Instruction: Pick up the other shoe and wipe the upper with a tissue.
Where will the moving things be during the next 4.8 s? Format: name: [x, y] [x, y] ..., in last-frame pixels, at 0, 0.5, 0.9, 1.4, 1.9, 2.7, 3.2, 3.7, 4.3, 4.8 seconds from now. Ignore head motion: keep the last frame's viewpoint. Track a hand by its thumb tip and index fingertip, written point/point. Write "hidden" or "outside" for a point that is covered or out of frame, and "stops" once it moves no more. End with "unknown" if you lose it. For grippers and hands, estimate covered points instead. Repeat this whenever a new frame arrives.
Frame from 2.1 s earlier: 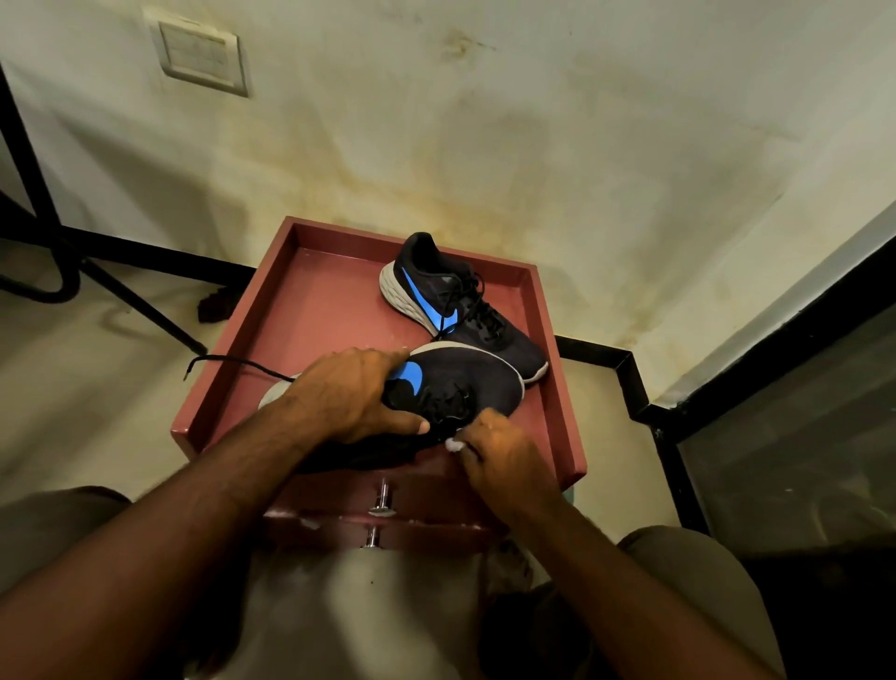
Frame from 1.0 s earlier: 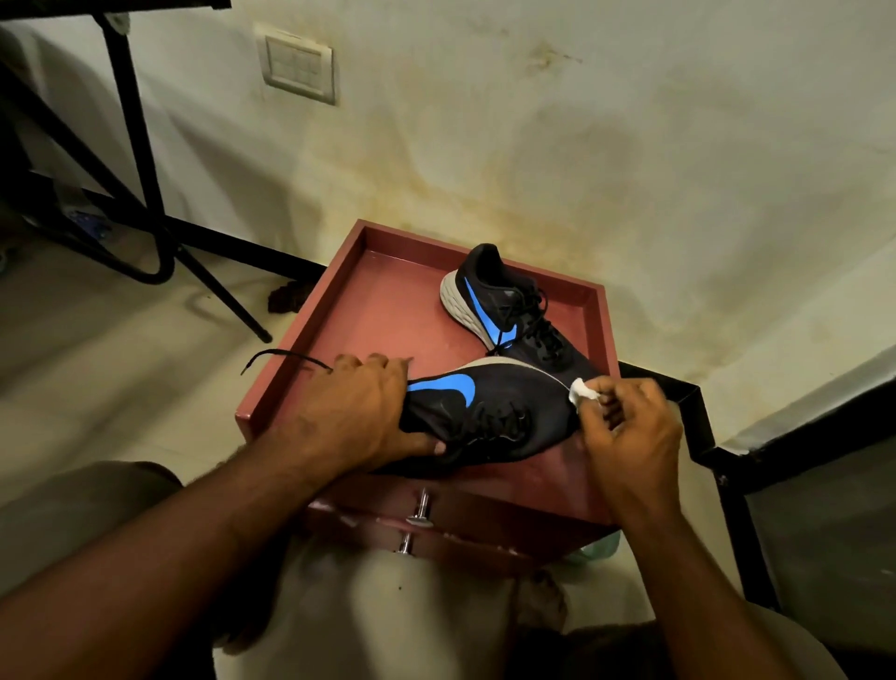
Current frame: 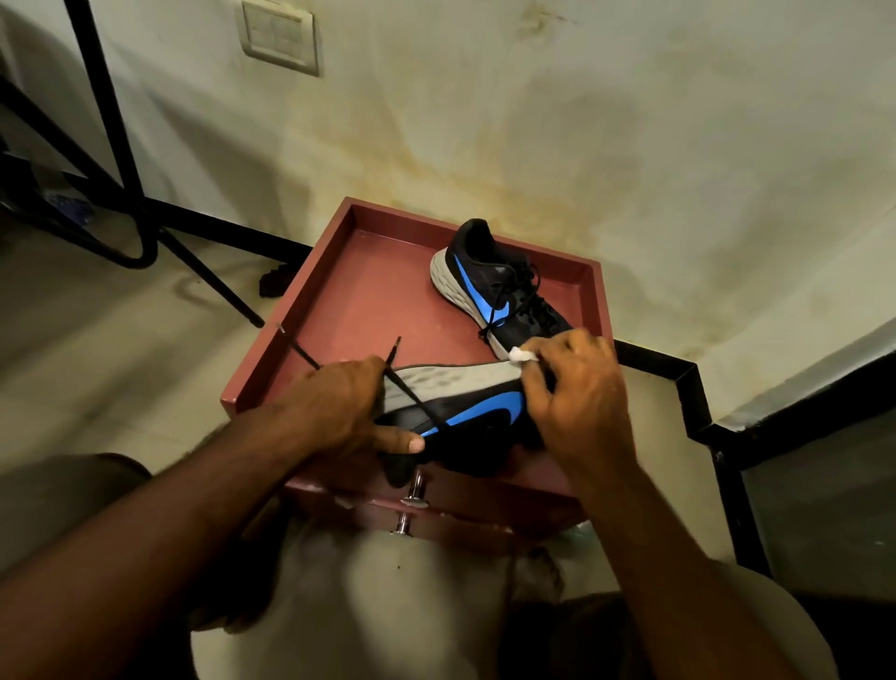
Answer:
black sneaker with blue swoosh: [469, 414] [466, 410] [466, 408] [461, 412] [462, 407] [513, 383] [435, 410] [463, 411] [457, 413] [452, 412]
crumpled white tissue: [522, 356] [514, 364] [546, 356] [541, 359] [523, 365] [421, 398] [449, 394] [486, 367] [489, 378] [469, 378]
left hand: [427, 449]/[388, 383] [439, 408]/[423, 358] [422, 382]/[418, 354] [413, 378]/[405, 341] [414, 426]/[417, 352] [405, 397]/[416, 368] [397, 394]/[419, 363] [399, 394]/[420, 360] [398, 393]/[418, 358] [398, 394]/[391, 369]
right hand: [535, 359]/[531, 350] [529, 364]/[517, 354] [553, 360]/[546, 351] [547, 366]/[539, 351] [533, 371]/[527, 358] [442, 398]/[430, 390] [458, 398]/[454, 382] [497, 374]/[487, 360] [490, 381]/[482, 343] [479, 386]/[473, 361]

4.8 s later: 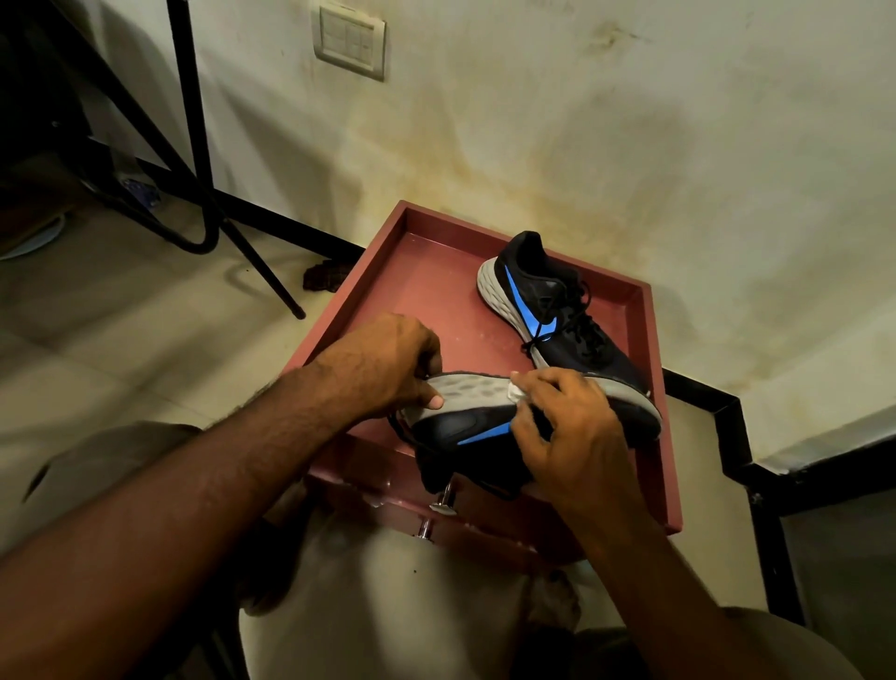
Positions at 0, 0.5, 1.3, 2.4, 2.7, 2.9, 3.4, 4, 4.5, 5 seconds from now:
black sneaker with blue swoosh: [497, 423] [553, 419] [504, 424] [471, 424] [550, 418] [544, 418] [515, 423] [514, 425] [516, 423] [473, 421]
crumpled white tissue: [517, 391] [434, 411] [517, 386] [490, 393] [429, 406] [426, 406] [669, 424] [658, 406] [617, 384] [494, 388]
left hand: [445, 400]/[438, 374] [421, 393]/[435, 379] [430, 400]/[435, 379] [428, 398]/[437, 375] [420, 388]/[434, 381] [415, 392]/[430, 382] [425, 399]/[431, 378] stops
right hand: [527, 401]/[522, 374] [446, 419]/[436, 410] [540, 392]/[526, 371] [499, 398]/[493, 387] [448, 407]/[442, 397] [443, 418]/[433, 402] [675, 417]/[672, 410] [656, 403]/[648, 394] [620, 389]/[614, 373] [499, 394]/[495, 382]

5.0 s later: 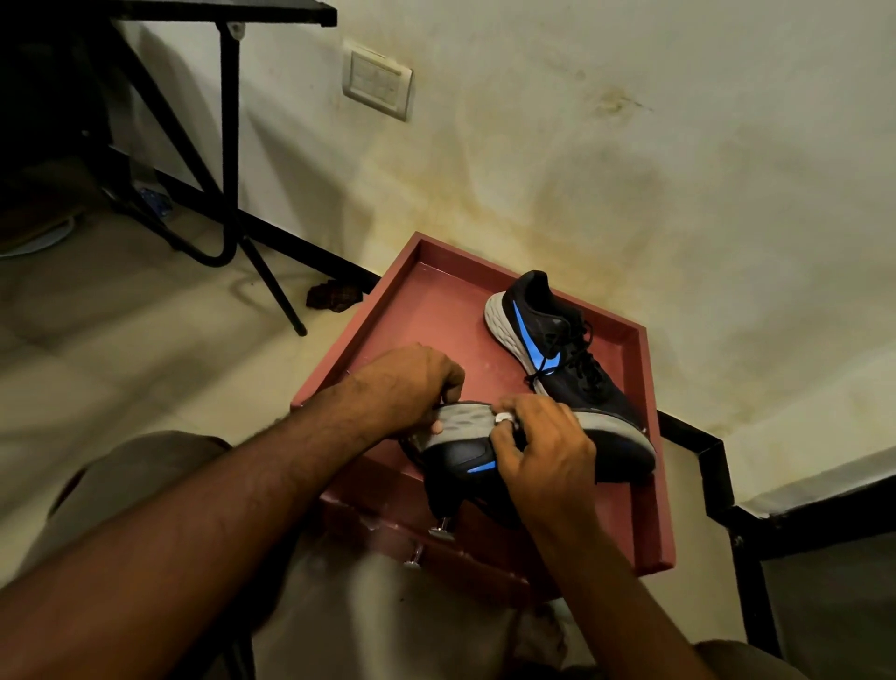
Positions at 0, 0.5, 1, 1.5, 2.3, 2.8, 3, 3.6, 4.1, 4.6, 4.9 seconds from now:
black sneaker with blue swoosh: [483, 449] [539, 445] [469, 444] [510, 452] [531, 421] [525, 437] [514, 448] [497, 451] [499, 453] [540, 451] [532, 458]
crumpled white tissue: [504, 418] [431, 436] [487, 425] [539, 426] [635, 431] [649, 425] [641, 425] [620, 434] [583, 454] [465, 472] [486, 471]
left hand: [439, 425]/[446, 407] [421, 409]/[448, 403] [432, 410]/[450, 402] [435, 412]/[454, 400] [462, 451]/[507, 412] [485, 393]/[479, 399] [471, 400]/[457, 421] [451, 392]/[440, 420] [501, 406]/[462, 420] [510, 397]/[469, 422] [514, 401]/[471, 424]
right hand: [508, 424]/[505, 412] [440, 437]/[434, 423] [491, 429]/[486, 418] [541, 436]/[536, 429] [644, 436]/[648, 424] [657, 430]/[663, 421] [650, 431]/[655, 421] [632, 437]/[632, 425] [586, 459]/[580, 443] [480, 473]/[465, 451] [450, 492]/[426, 471]

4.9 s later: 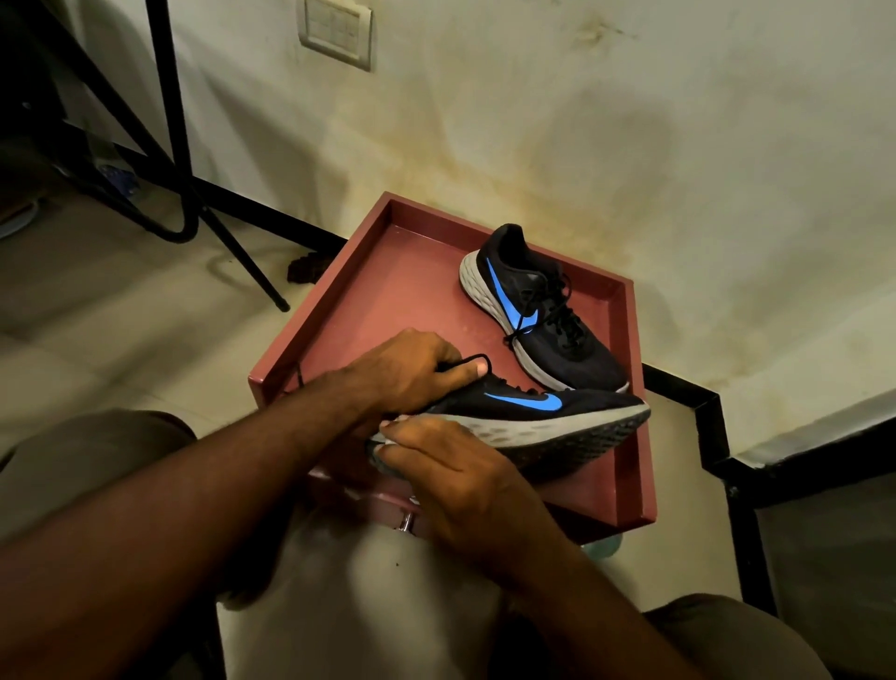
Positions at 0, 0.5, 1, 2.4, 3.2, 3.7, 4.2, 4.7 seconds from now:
black sneaker with blue swoosh: [507, 421] [522, 437] [489, 426] [474, 403] [499, 401] [500, 416] [477, 412] [479, 403]
crumpled white tissue: [453, 436] [489, 432] [524, 429] [562, 408] hidden hidden [548, 395] [534, 397]
left hand: [485, 363]/[443, 389] [498, 385]/[440, 395] [485, 374]/[431, 387] [456, 342]/[416, 364] [473, 351]/[431, 368] [490, 367]/[432, 379] [489, 360]/[428, 376] [467, 352]/[409, 369]
right hand: [415, 459]/[389, 440] [420, 453]/[417, 458] [534, 439]/[529, 441] [575, 417]/[566, 395] [432, 422]/[427, 414] [391, 442]/[381, 430] [561, 416]/[557, 421] [581, 413]/[576, 416]

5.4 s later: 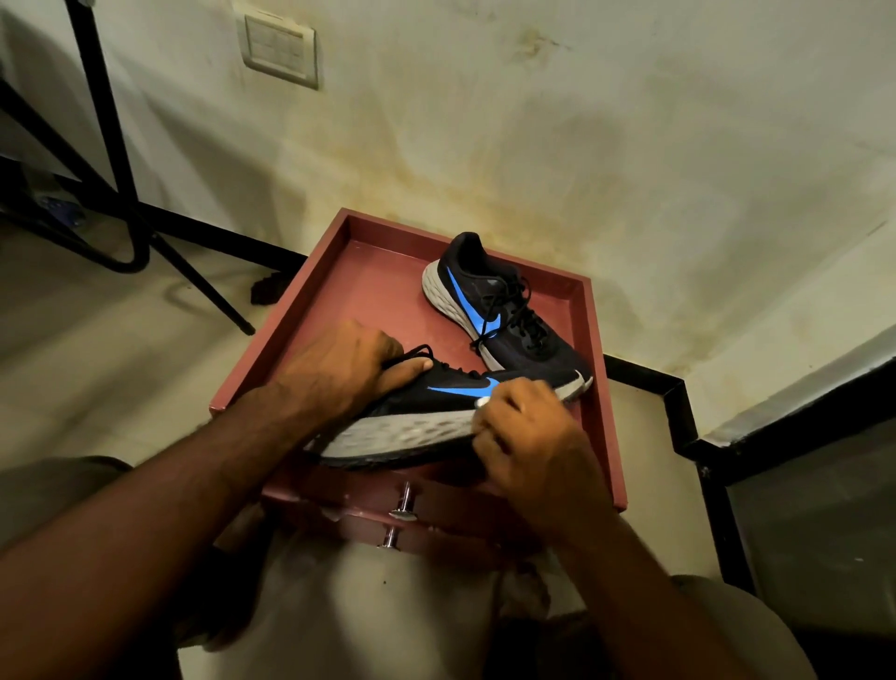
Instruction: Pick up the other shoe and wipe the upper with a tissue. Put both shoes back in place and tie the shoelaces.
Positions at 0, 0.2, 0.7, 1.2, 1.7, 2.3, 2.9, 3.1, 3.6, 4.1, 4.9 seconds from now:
black sneaker with blue swoosh: [437, 407] [439, 407] [439, 400] [445, 412] [450, 413] [455, 399] [410, 348] [407, 348] [369, 265] [347, 276] [400, 359]
black sneaker with blue swoosh: [497, 311] [497, 311] [497, 311] [497, 311] [497, 311] [497, 311] [497, 311] [497, 311] [485, 285] [454, 344] [507, 400]
crumpled white tissue: [483, 404] [617, 404] [513, 418] hidden hidden [456, 444] [591, 423] [560, 432] [573, 424] [587, 416] [587, 416]
left hand: [429, 359]/[379, 381] [432, 355]/[380, 376] [425, 352]/[377, 381] [441, 363]/[386, 387] [447, 366]/[391, 389] [444, 347]/[390, 374] [411, 338]/[370, 351] [423, 391]/[377, 358] [370, 290]/[332, 283] [358, 288]/[323, 278] [387, 314]/[382, 295]
right hand: [482, 425]/[483, 426] [603, 396]/[602, 400] [506, 413]/[501, 411] [470, 429]/[470, 433] [502, 417]/[495, 426] [457, 460]/[449, 466] [546, 455]/[543, 467] [539, 421]/[535, 420] [456, 297]/[503, 258] [470, 335]/[511, 376] [527, 358]/[529, 350]

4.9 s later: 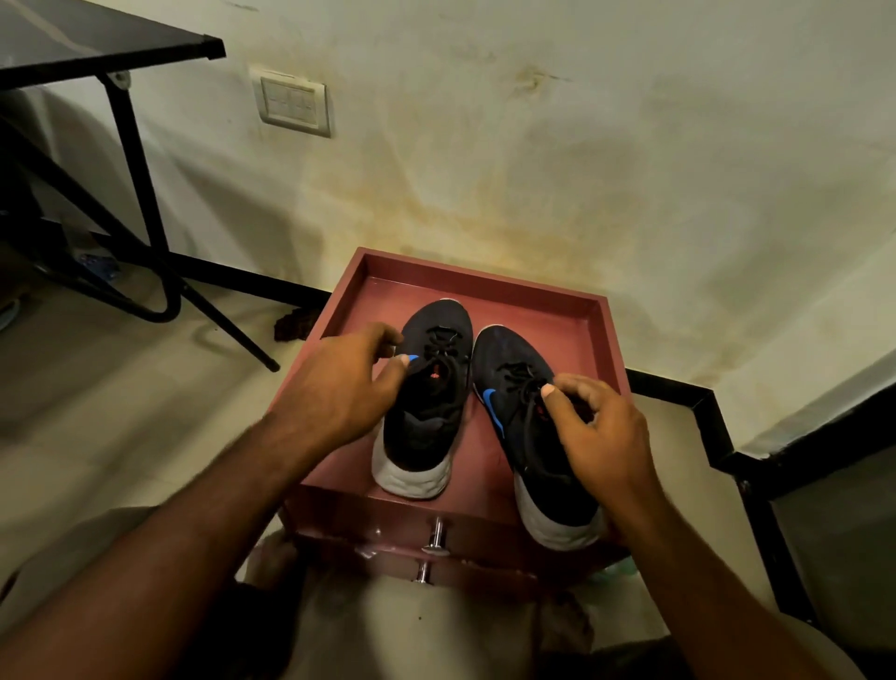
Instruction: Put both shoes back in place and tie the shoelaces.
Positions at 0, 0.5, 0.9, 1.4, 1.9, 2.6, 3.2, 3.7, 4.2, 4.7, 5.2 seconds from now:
black sneaker with blue swoosh: [532, 435] [527, 395] stops
left hand: [409, 356]/[403, 337] [420, 377]/[407, 392] [442, 382]/[458, 369] [310, 258]/[317, 271] [444, 348]/[424, 368] [447, 333]/[459, 315] [448, 362]/[455, 346] [431, 338]/[436, 354] [421, 330]/[422, 349] [433, 333]/[433, 348] [375, 348]/[372, 347]
right hand: [549, 388]/[550, 379] [481, 390]/[459, 371] [474, 425]/[456, 415] [612, 276]/[602, 280] [476, 340]/[515, 388] [437, 354]/[442, 377] [464, 348]/[474, 325] [436, 371]/[437, 345] [531, 276]/[510, 306] [461, 365]/[456, 327] [503, 360]/[503, 373]

